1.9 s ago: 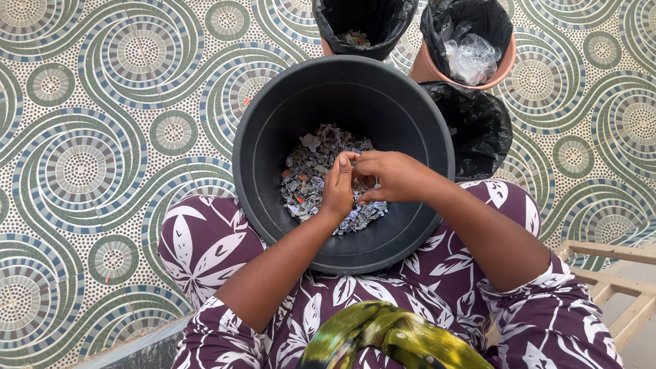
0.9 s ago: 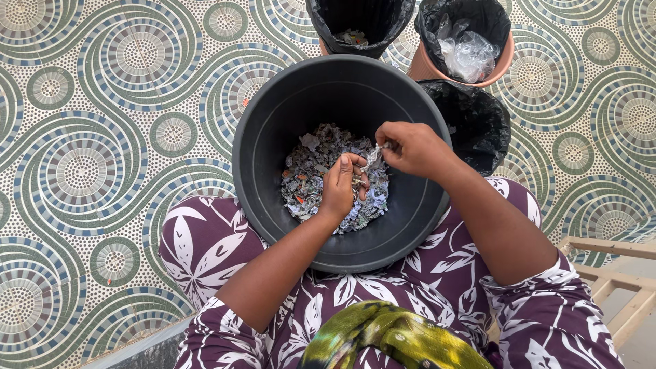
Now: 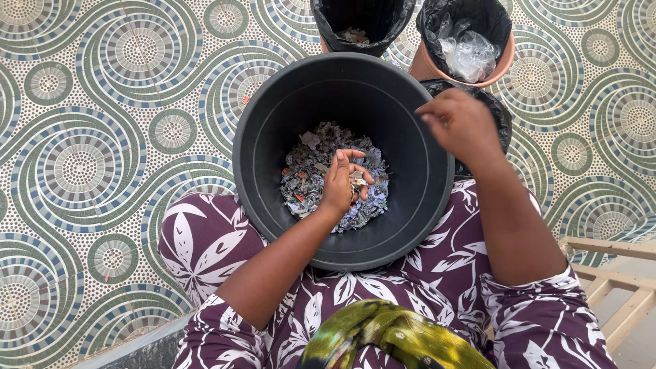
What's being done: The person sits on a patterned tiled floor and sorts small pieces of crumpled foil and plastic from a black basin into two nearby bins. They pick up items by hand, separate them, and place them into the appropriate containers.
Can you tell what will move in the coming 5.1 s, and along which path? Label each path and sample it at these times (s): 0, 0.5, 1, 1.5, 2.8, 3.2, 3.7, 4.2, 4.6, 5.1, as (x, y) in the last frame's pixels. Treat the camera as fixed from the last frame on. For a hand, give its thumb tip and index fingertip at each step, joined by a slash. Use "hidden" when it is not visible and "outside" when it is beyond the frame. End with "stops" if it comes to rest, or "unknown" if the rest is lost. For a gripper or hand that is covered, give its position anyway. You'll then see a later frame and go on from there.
clump of shredded foil and paper: hidden hidden hidden hidden hidden hidden (358, 154) (352, 164) (358, 165) (364, 168)
left hand: (338, 151)/(361, 156) (339, 150)/(361, 151) (328, 148)/(360, 153) (326, 146)/(362, 156) (350, 159)/(353, 167) (348, 159)/(351, 162) (354, 155)/(353, 145) (364, 167)/(355, 154) (371, 174)/(360, 154) (374, 180)/(366, 155)
right hand: (425, 119)/(422, 113) (357, 182)/(357, 176) (359, 193)/(354, 186) (358, 191)/(349, 182) (345, 153)/(350, 144) (321, 214)/(317, 199) (356, 173)/(358, 144) (364, 196)/(362, 149) (388, 177)/(382, 159) (392, 157)/(381, 142)

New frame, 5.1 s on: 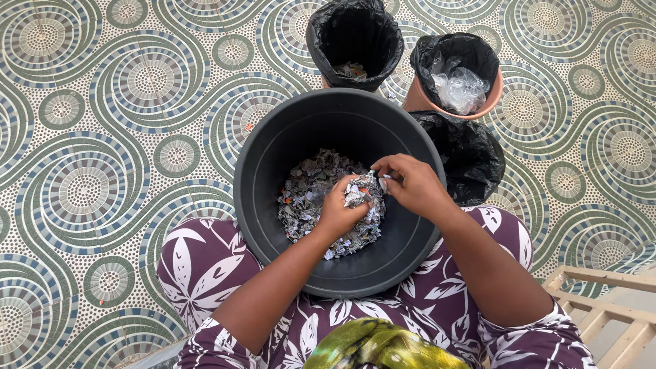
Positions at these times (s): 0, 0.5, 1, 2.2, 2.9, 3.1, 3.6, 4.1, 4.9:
crumpled foil scrap: (384, 181) (393, 171) (382, 171) hidden hidden hidden hidden hidden hidden
left hand: (369, 204)/(362, 179) (366, 202)/(363, 184) (364, 200)/(359, 181) (364, 203)/(359, 180) (370, 205)/(365, 182) (370, 205)/(364, 183) (369, 204)/(358, 165) (369, 206)/(366, 181) (369, 204)/(367, 180)
right hand: (387, 182)/(376, 168) (380, 176)/(382, 171) (383, 171)/(384, 164) (379, 162)/(380, 157) (376, 164)/(378, 160) (378, 158)/(376, 157) (367, 179)/(367, 173) (394, 182)/(376, 170) (388, 178)/(384, 169)

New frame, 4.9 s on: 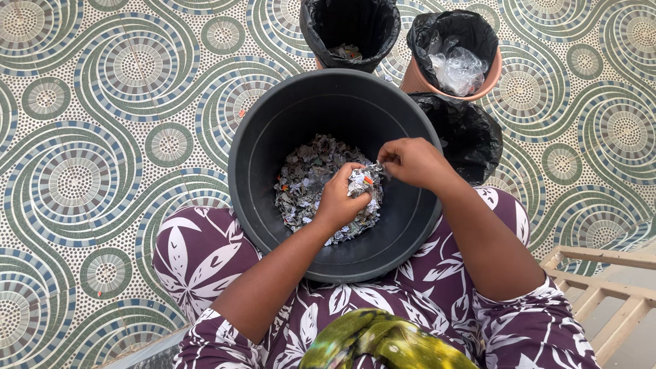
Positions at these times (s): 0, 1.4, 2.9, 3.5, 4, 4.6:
crumpled foil scrap: (376, 168) (453, 127) hidden hidden hidden hidden
right hand: (387, 168)/(382, 159) (457, 124)/(462, 116) (375, 167)/(374, 158) (415, 151)/(414, 136) (395, 157)/(397, 150) (397, 148)/(400, 139)

